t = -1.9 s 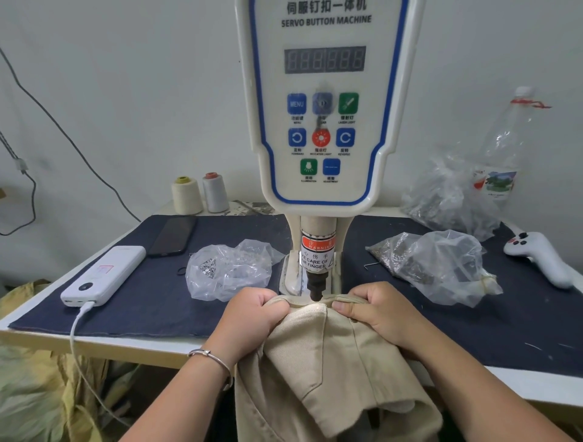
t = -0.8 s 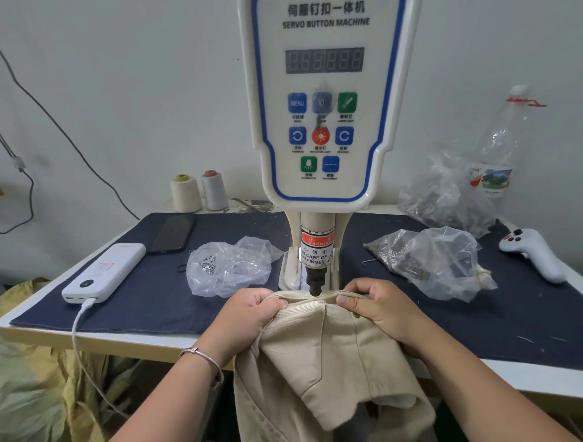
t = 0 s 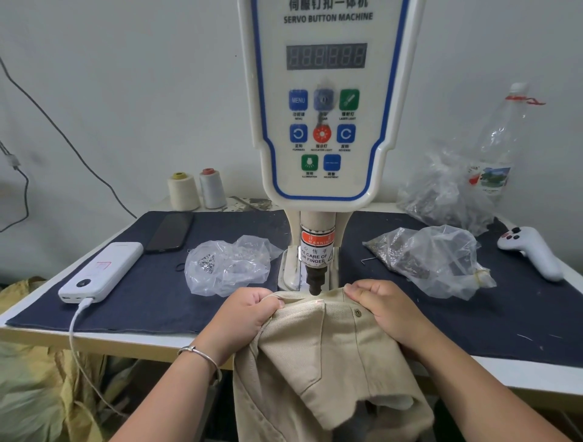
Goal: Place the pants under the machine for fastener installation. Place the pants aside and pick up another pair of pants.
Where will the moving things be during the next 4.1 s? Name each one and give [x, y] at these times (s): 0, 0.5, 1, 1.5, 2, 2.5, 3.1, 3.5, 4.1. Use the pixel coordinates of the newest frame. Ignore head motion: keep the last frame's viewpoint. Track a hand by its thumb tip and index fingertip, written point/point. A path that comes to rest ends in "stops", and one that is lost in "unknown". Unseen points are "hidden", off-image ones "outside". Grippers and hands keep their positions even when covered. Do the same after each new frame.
khaki pants with rivets: [330, 365] [330, 365] [333, 363] [336, 387] [343, 398] outside outside outside hidden
left hand: [280, 300]/[263, 313] [280, 301]/[263, 315] [288, 289]/[268, 311] [295, 318]/[278, 340] [295, 320]/[318, 328] [299, 376]/[324, 345] outside/[341, 410] outside unknown
right hand: [341, 284]/[344, 310] [341, 284]/[342, 308] [343, 263]/[357, 292] [356, 299]/[356, 332] [376, 301]/[367, 329] [381, 310]/[371, 346] [399, 361]/[400, 399] outside unknown

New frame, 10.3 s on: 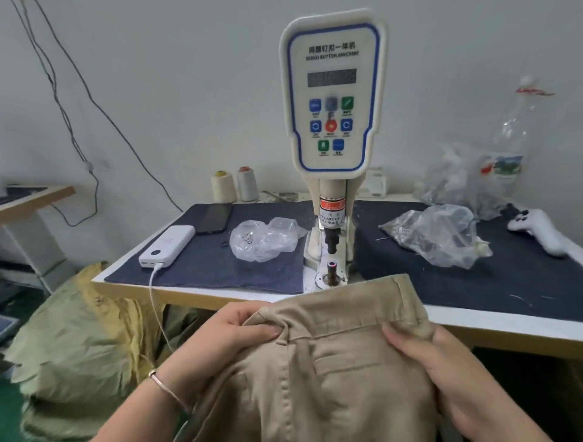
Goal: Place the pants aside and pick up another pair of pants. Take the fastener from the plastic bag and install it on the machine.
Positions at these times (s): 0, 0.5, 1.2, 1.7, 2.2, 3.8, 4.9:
khaki pants: [323, 365] [346, 367] [339, 362] [322, 374] [290, 407] [278, 326] [253, 313]
left hand: [283, 337]/[292, 330] [298, 361]/[299, 356] [298, 352]/[299, 352] [306, 352]/[304, 354] [278, 380]/[235, 380] [267, 300]/[268, 291] [250, 253]/[237, 271]
right hand: [381, 336]/[367, 323] [393, 321]/[375, 329] [367, 363]/[354, 298] [330, 357]/[330, 358] [368, 436]/[364, 421] [447, 246]/[436, 247] [421, 243]/[422, 244]

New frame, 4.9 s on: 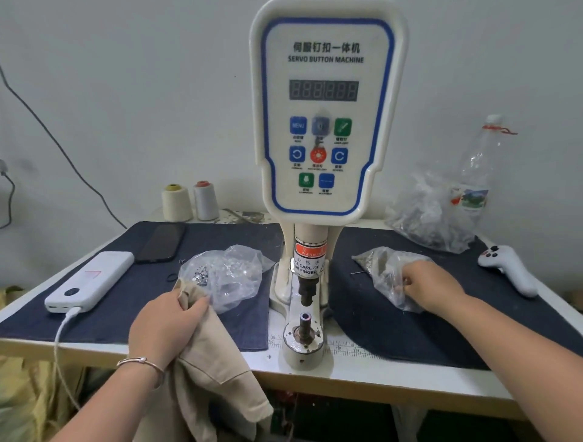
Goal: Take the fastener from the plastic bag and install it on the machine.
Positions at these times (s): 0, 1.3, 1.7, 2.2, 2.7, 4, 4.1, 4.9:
khaki pants: [202, 374] [205, 380] [203, 385] [203, 388] stops
small metal fastener cap: hidden [424, 272] [317, 316] [307, 308] stops
right hand: [399, 282]/[401, 284] [424, 272]/[421, 273] [314, 320]/[311, 323] [301, 313]/[297, 318] [304, 310]/[301, 311] [307, 306]/[301, 308] [308, 307]/[301, 307] [327, 300]/[299, 305]

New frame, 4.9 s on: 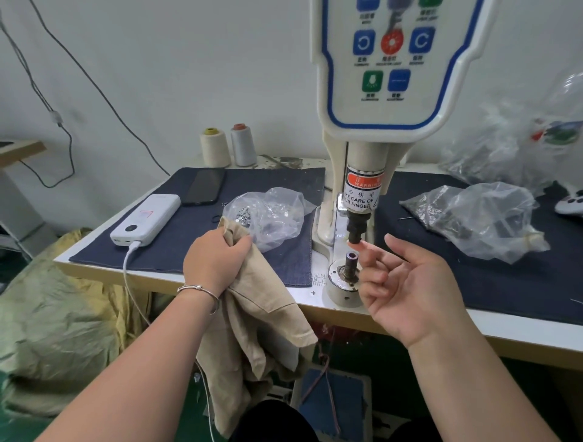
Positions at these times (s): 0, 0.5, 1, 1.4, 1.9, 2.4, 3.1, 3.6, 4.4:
khaki pants: [251, 319] [249, 317] [241, 311] [242, 304] stops
left hand: [245, 232]/[228, 252] [236, 235]/[214, 251] [220, 233]/[209, 256] [224, 234]/[217, 255] [223, 236]/[212, 256] [224, 236]/[213, 254] [225, 235]/[219, 254] [223, 237]/[215, 254] [225, 237]/[211, 253]
right hand: [376, 239]/[345, 244] [376, 264]/[357, 259] [246, 205]/[236, 200] [256, 208]/[254, 204] [257, 213]/[255, 211] [252, 209]/[250, 206] [257, 208]/[254, 205] stops

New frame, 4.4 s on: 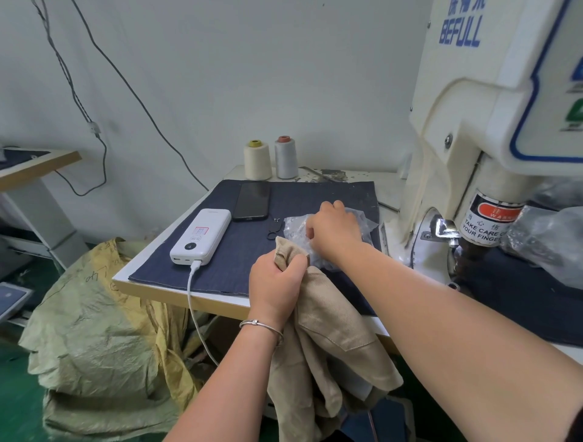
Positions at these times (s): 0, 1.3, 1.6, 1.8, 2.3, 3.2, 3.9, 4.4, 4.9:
khaki pants: [328, 339] [328, 338] [321, 342] [320, 343] [313, 349] [317, 347] [313, 341] [317, 340] [311, 340]
small silver fastener tack: hidden hidden hidden [316, 230] [446, 371] [500, 293] [540, 304] stops
left hand: [299, 260]/[287, 278] [300, 261]/[294, 280] [300, 259]/[292, 279] [300, 258]/[289, 278] [297, 257]/[284, 275] [300, 256]/[283, 274] [296, 255]/[288, 265] [305, 255]/[291, 265] [296, 253]/[285, 264]
right hand: [317, 230]/[311, 225] [319, 227]/[313, 226] [334, 208]/[326, 212] [326, 230]/[325, 229] [449, 380]/[442, 370] [493, 293]/[505, 294] [545, 299]/[535, 303] [574, 303]/[567, 290] [533, 300]/[543, 301]

